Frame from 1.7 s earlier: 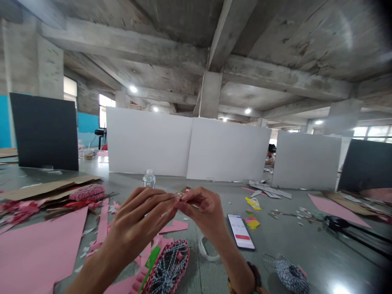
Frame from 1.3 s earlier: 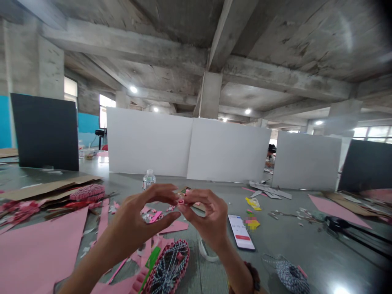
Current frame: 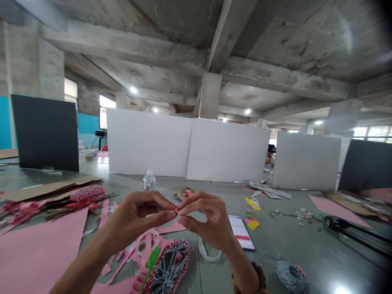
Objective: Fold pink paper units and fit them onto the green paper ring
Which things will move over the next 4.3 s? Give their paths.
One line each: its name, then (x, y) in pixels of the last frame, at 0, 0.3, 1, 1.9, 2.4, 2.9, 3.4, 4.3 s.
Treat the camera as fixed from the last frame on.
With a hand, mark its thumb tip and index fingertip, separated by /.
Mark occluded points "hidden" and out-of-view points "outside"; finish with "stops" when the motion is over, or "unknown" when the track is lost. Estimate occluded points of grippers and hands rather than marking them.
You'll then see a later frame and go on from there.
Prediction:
small folded pink paper unit: (177, 210) (175, 211) (177, 210) (178, 204) (181, 204) (186, 210) (184, 208) (176, 222)
green paper ring with pink units: (148, 267) (148, 267) (148, 267) (148, 267) (144, 253) (173, 232) (163, 234) (161, 236)
right hand: (178, 221)/(178, 215) (176, 223)/(176, 212) (177, 214)/(179, 210) (181, 205)/(179, 202) (183, 205)/(182, 203) (187, 218)/(190, 210) (185, 216)/(186, 211) (180, 229)/(175, 226)

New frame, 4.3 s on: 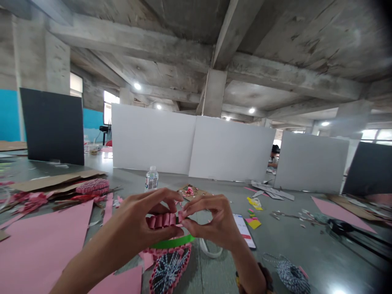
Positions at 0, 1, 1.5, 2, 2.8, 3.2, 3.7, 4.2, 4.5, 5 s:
small folded pink paper unit: (181, 217) (180, 221) (183, 221) (183, 223) (179, 207) (180, 207) (180, 206) (180, 206) (182, 203) (179, 203)
green paper ring with pink units: (168, 230) (167, 228) (170, 227) (172, 227) (167, 223) (168, 222) (171, 220) stops
left hand: (181, 227)/(179, 203) (181, 230)/(177, 214) (181, 234)/(182, 212) (180, 234)/(184, 209) (177, 218)/(176, 190) (180, 216)/(179, 188) (179, 212)/(177, 185) (182, 212)/(181, 189) (180, 209)/(179, 187) (181, 208)/(179, 188)
right hand: (185, 224)/(181, 221) (184, 228)/(177, 224) (186, 232)/(181, 227) (183, 236)/(180, 227) (181, 226)/(181, 214) (181, 216)/(179, 212) (184, 215)/(180, 202) (183, 212)/(180, 210) (186, 207)/(183, 205) (183, 213)/(177, 208)

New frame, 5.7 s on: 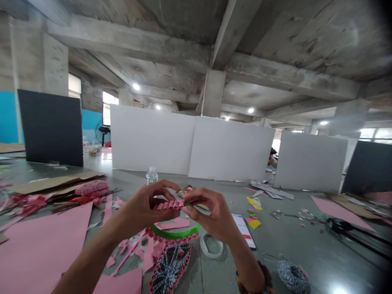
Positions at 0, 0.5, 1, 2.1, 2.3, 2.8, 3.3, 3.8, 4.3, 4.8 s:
green paper ring with pink units: (173, 222) (174, 224) (175, 224) (189, 226) (200, 239) (201, 260) (201, 258) (203, 265) (202, 269) (202, 276)
pink paper sheet: (119, 282) (119, 282) (119, 282) (119, 282) (119, 282) (119, 282) (119, 282) (119, 282) (119, 282) outside
left hand: (180, 213)/(180, 192) (180, 215)/(181, 198) (180, 214)/(179, 198) (181, 228)/(184, 202) (165, 222)/(166, 214) (156, 239)/(152, 237) (155, 225)/(157, 217) (169, 226)/(168, 221) (159, 212)/(160, 209) outside/(128, 278)
right hand: (184, 210)/(182, 201) (183, 208)/(182, 202) (184, 209)/(183, 203) (195, 224)/(189, 210) (205, 236)/(195, 225) (209, 250)/(193, 237) (209, 251)/(190, 239) (212, 262)/(193, 246) (210, 268)/(196, 253) (205, 273)/(201, 260)

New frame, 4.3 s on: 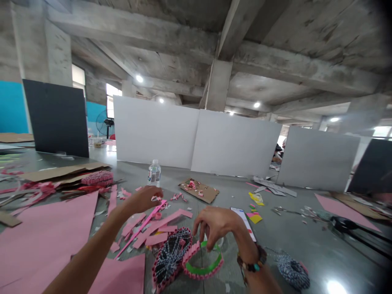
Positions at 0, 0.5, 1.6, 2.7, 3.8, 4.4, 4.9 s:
green paper ring with pink units: (203, 260) (202, 265) (199, 261) (189, 212) (196, 233) stops
pink paper sheet: (119, 276) (105, 289) (177, 199) (157, 200) (174, 206) (179, 184) (180, 204)
left hand: (160, 203)/(162, 200) (124, 287)/(132, 263) (175, 176)/(167, 187) (167, 176)/(161, 187) (177, 197)/(176, 171) (178, 191)/(180, 177) (176, 189)/(181, 172)
right hand: (210, 259)/(197, 243) (205, 263)/(202, 250) (208, 250)/(205, 242) (195, 208)/(192, 207) (198, 187)/(200, 172) (202, 185)/(199, 178) (199, 188)/(192, 179)

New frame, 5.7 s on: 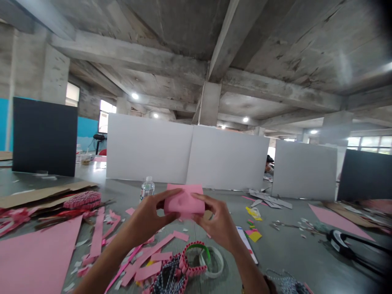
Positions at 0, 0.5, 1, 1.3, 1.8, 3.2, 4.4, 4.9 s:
pink paper sheet: (184, 202) (184, 211) (183, 217) (183, 216) (183, 218) (182, 218) (185, 209) (177, 218)
left hand: (178, 213)/(181, 190) (186, 214)/(185, 218) (186, 213)/(185, 200) (179, 202)/(173, 201) (181, 204)/(181, 204) (184, 204)/(179, 211) (182, 198)/(179, 204) (175, 193)/(175, 197)
right hand: (193, 217)/(190, 194) (186, 221)/(186, 204) (188, 217)/(195, 204) (191, 213)/(200, 207) (193, 211)/(198, 206) (198, 202)/(195, 212) (204, 199)/(197, 203) (197, 211)/(193, 217)

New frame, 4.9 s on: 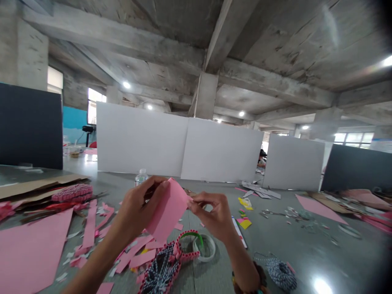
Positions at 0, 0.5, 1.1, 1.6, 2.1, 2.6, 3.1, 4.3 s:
pink paper sheet: (168, 209) (165, 219) (171, 220) (174, 221) (177, 211) (179, 208) (186, 203) (166, 199)
left hand: (167, 184)/(167, 188) (170, 197)/(174, 198) (175, 208)/(181, 207) (174, 203)/(176, 206) (170, 202)/(169, 205) (167, 202)/(166, 204) (154, 193)/(152, 196) (164, 196)/(167, 195)
right hand: (189, 202)/(185, 208) (182, 221)/(176, 220) (181, 206)/(177, 201) (181, 204)/(177, 204) (183, 201)/(181, 204) (186, 199)/(184, 203) (200, 190)/(197, 194) unknown

